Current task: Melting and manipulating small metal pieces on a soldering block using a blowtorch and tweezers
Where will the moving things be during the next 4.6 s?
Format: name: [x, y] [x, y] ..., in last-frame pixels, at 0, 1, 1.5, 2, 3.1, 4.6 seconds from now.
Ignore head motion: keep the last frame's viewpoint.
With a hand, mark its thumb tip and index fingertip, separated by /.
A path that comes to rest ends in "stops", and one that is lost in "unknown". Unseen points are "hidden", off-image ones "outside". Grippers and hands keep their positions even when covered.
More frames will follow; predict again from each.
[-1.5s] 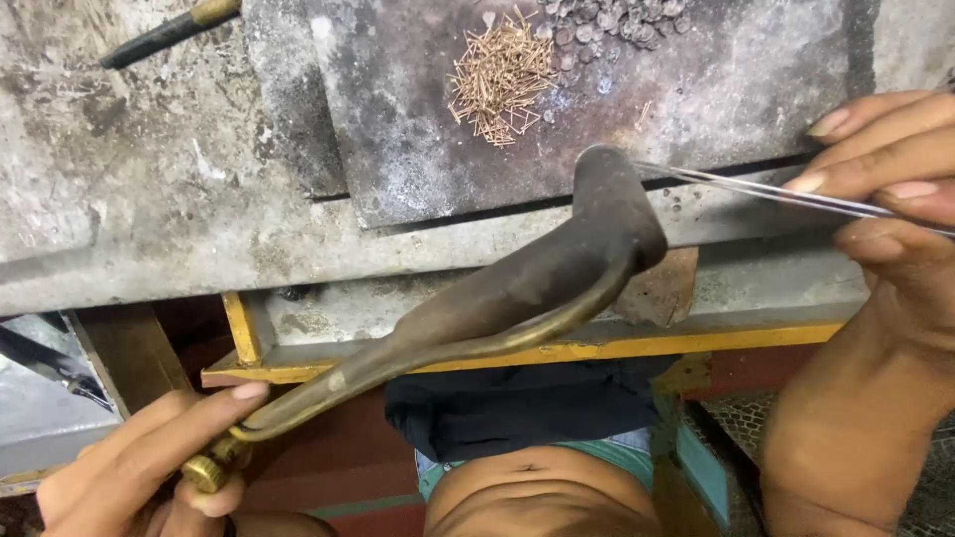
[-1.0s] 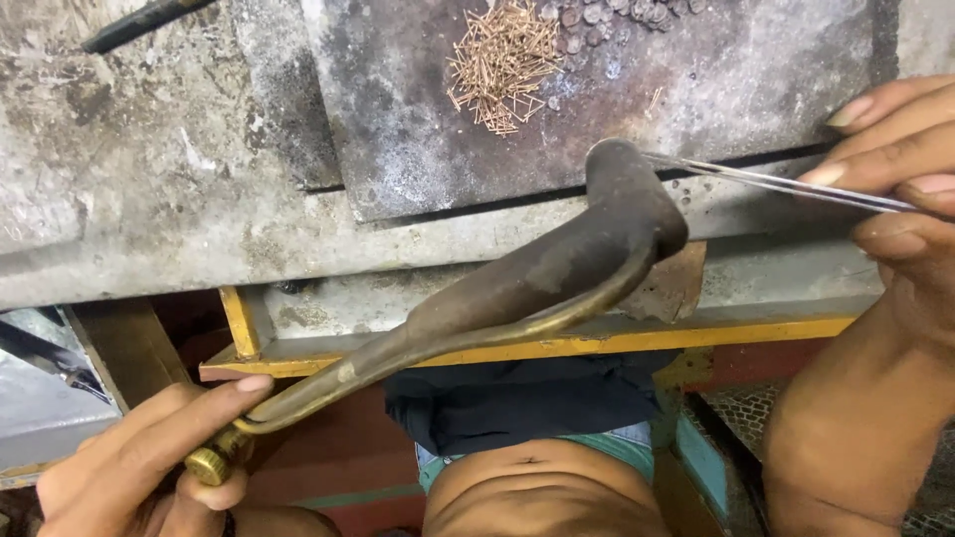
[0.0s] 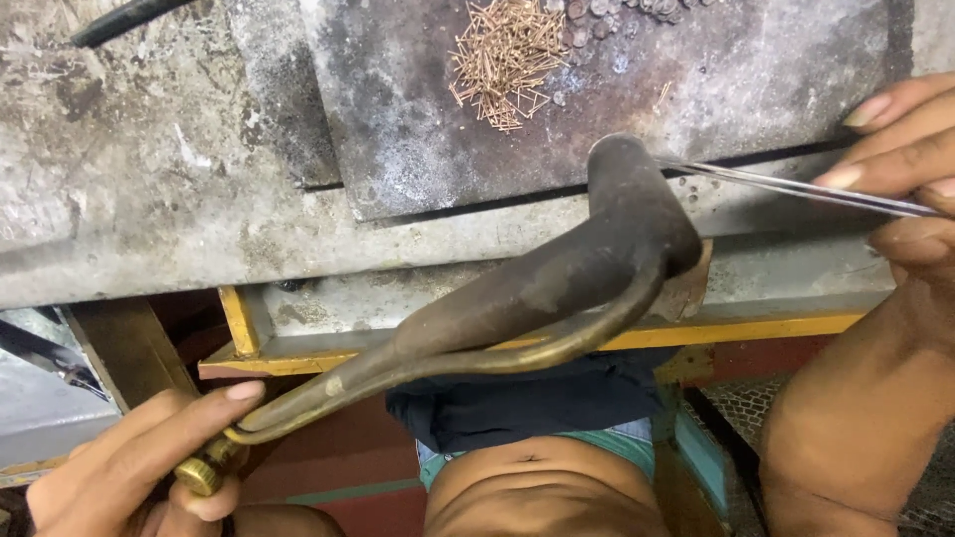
brass blowtorch: [460, 321] [467, 320] [464, 320] [460, 324] [321, 287] [288, 256]
steel tweezers: [821, 192] [817, 190] [817, 193] [815, 197] [913, 194] [904, 203]
left hand: [221, 440]/[260, 381] [216, 420]/[267, 377] [225, 419]/[269, 379] [228, 444]/[267, 383] [165, 450]/[182, 379] [172, 458]/[178, 373]
right hand: [871, 190]/[833, 184] [877, 200]/[832, 188] [880, 207]/[835, 186] [871, 210]/[834, 186] [889, 226]/outside [775, 198]/[861, 177]

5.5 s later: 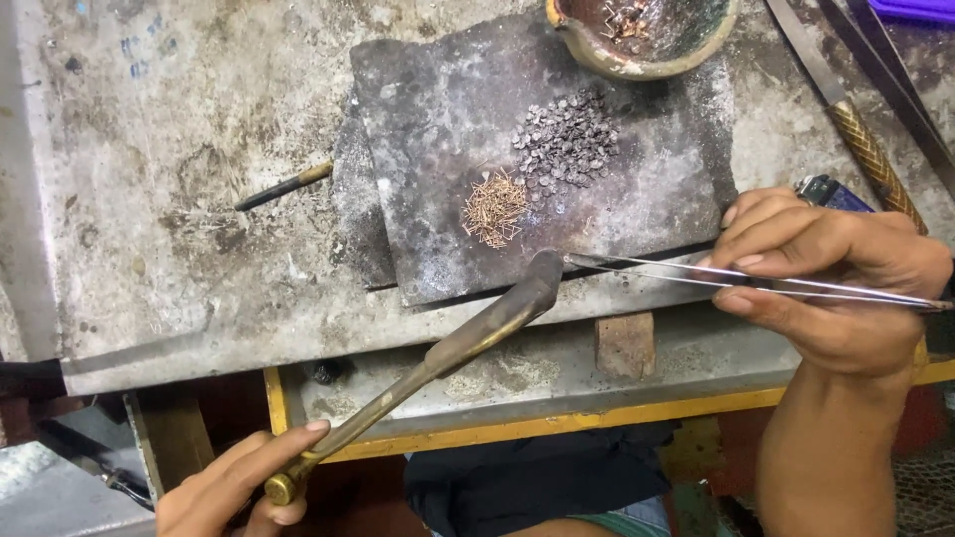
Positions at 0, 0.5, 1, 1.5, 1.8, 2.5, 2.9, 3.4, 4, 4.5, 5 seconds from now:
brass blowtorch: [436, 361] [449, 360] [455, 356] [400, 349] [395, 352] [394, 351] [394, 349] [387, 352] [383, 348] [362, 354] [363, 363]
steel tweezers: [754, 282] [759, 279] [770, 259] [776, 242] [772, 247] [777, 250] [779, 251] [774, 264] [765, 253] [770, 130] [805, 185]
left hand: [288, 475]/[323, 427] [293, 470]/[331, 424] [311, 469]/[336, 419] [280, 461]/[308, 414] [278, 460]/[303, 416] [281, 468]/[303, 417] [276, 461]/[302, 415] [272, 472]/[293, 421] [270, 467]/[292, 419] [239, 485]/[270, 438] [226, 512]/[260, 447]
right hand: [714, 297]/[750, 276] [710, 292]/[752, 275] [748, 258]/[789, 256] [748, 215]/[789, 243] [762, 229]/[807, 246] [752, 230]/[785, 245] [765, 230]/[806, 249] [758, 240]/[800, 262] [729, 231]/[769, 249] [639, 168]/[722, 175] [732, 169]/[836, 179]

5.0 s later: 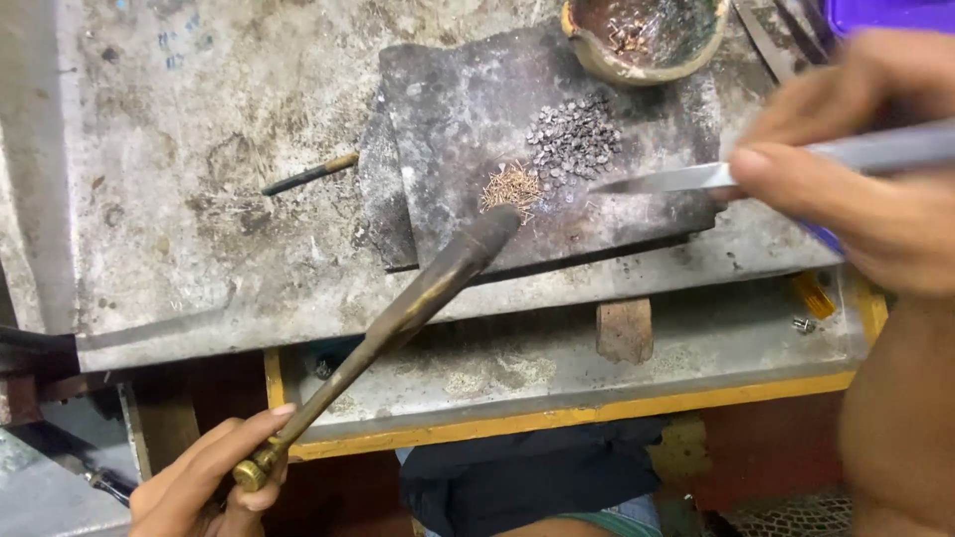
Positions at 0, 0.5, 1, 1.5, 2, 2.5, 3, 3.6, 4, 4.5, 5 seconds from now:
brass blowtorch: [385, 334] [459, 352] [468, 348] [473, 359] [479, 367] [482, 366] [487, 365] [484, 366] [481, 367] [480, 367] [453, 382]
steel tweezers: [783, 164] [749, 267] [745, 267] [733, 271] [721, 271] [717, 272] [711, 273] stops
left hand: [256, 465]/[286, 409] [324, 469]/[342, 410] [324, 439]/[351, 398] [314, 430]/[349, 403] [320, 440]/[346, 403] [323, 436]/[347, 403] [317, 427]/[352, 400] [322, 427]/[354, 401] [321, 427]/[351, 402] [326, 434]/[350, 403] [280, 467]/[322, 418]
right hand: [723, 152]/[809, 159] [722, 277]/[751, 264] [720, 281]/[749, 265] [732, 289]/[755, 264] [735, 282]/[744, 263] [749, 275]/[737, 292] [751, 287]/[748, 270] [744, 284]/[741, 272] stops

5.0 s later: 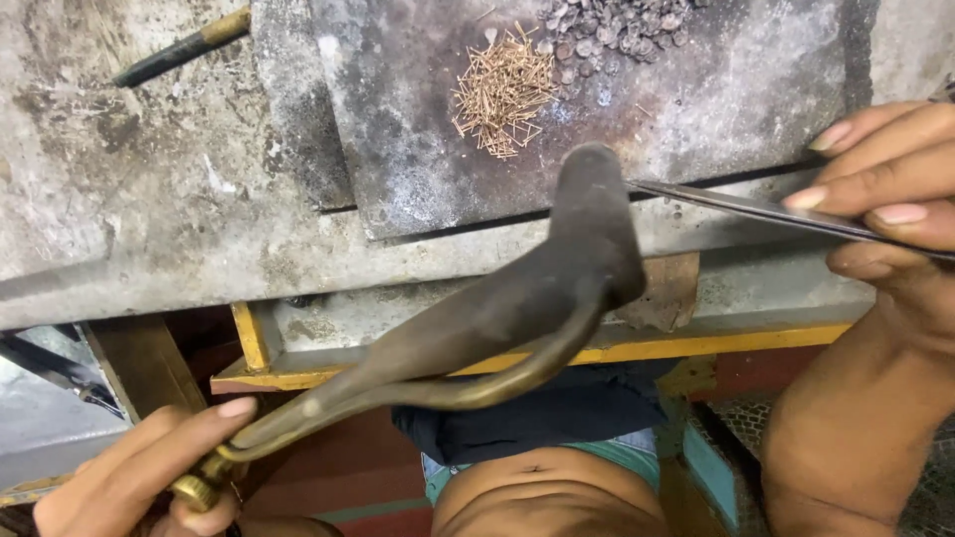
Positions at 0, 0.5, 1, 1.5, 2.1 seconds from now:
brass blowtorch: [430, 343] [383, 330] [330, 303] [311, 302] [216, 268]
steel tweezers: [798, 218] [800, 217] [821, 222] [851, 223] outside
left hand: [208, 461]/[258, 400] [194, 457]/[220, 399] [166, 464]/[193, 398] [172, 476]/[198, 399] [171, 447]/[169, 374]
right hand: [860, 240]/[872, 227] [857, 242]/[865, 228] [841, 245]/[881, 207] [836, 237]/[899, 215] outside

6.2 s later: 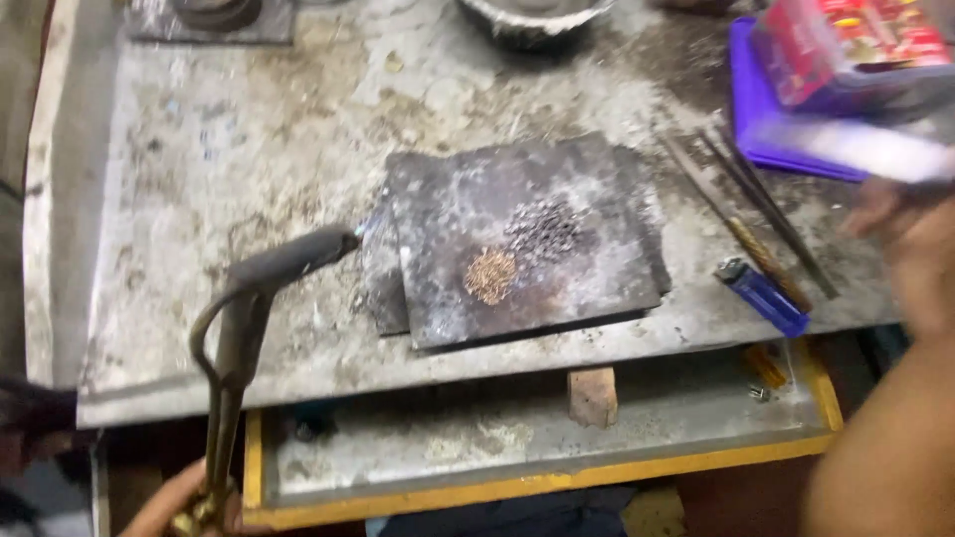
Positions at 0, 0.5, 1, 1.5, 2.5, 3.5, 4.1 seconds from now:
brass blowtorch: hidden [284, 329] [285, 333] [304, 334] [459, 402] [471, 454] [367, 476]
steel tweezers: [858, 146] [680, 303] [676, 314] [673, 310] [685, 329] [667, 336] [673, 312]
small metal disc: hidden hidden hidden [533, 281] hidden [542, 302] [542, 302]
right hand: [909, 204]/[883, 211] [650, 303]/[682, 292] [642, 323]/[667, 301] [652, 314]/[674, 304] [686, 344]/[703, 318] [688, 354]/[688, 330] [726, 329]/[715, 315]

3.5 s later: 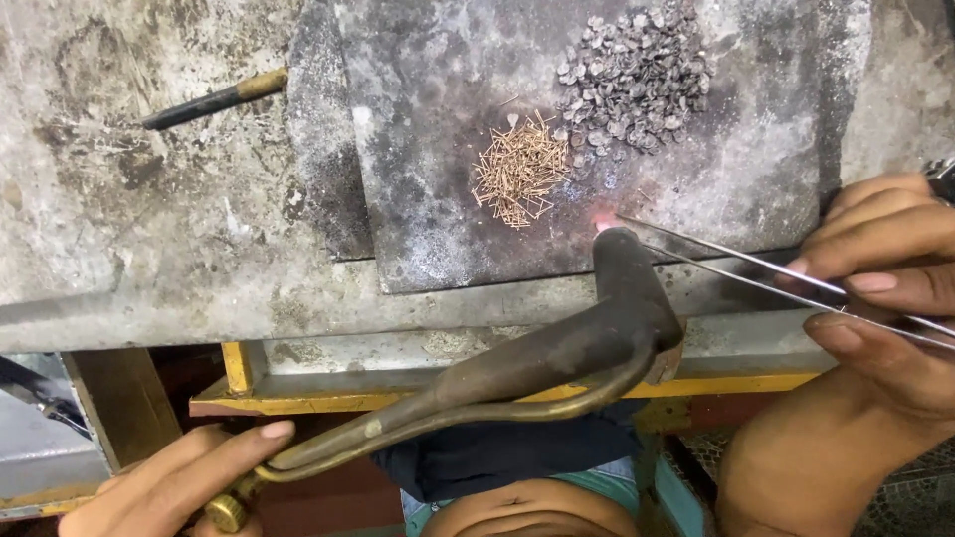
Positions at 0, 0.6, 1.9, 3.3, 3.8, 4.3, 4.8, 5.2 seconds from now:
brass blowtorch: [470, 388] [351, 381] [311, 321] [280, 313] [402, 407] [437, 376] [454, 375] [468, 380]
steel tweezers: [798, 286] [819, 244] [868, 239] hidden [878, 273] [851, 259] [803, 248] [782, 243]
left hand: [240, 490]/[292, 419] [182, 531]/[214, 438] [197, 521]/[201, 416] [183, 511]/[201, 450] [178, 523]/[225, 474] [225, 517]/[269, 451] [224, 523]/[275, 431] [227, 512]/[272, 436]
right hand: [826, 319]/[850, 289] [918, 291]/[906, 265] [901, 226]/[934, 252] unknown

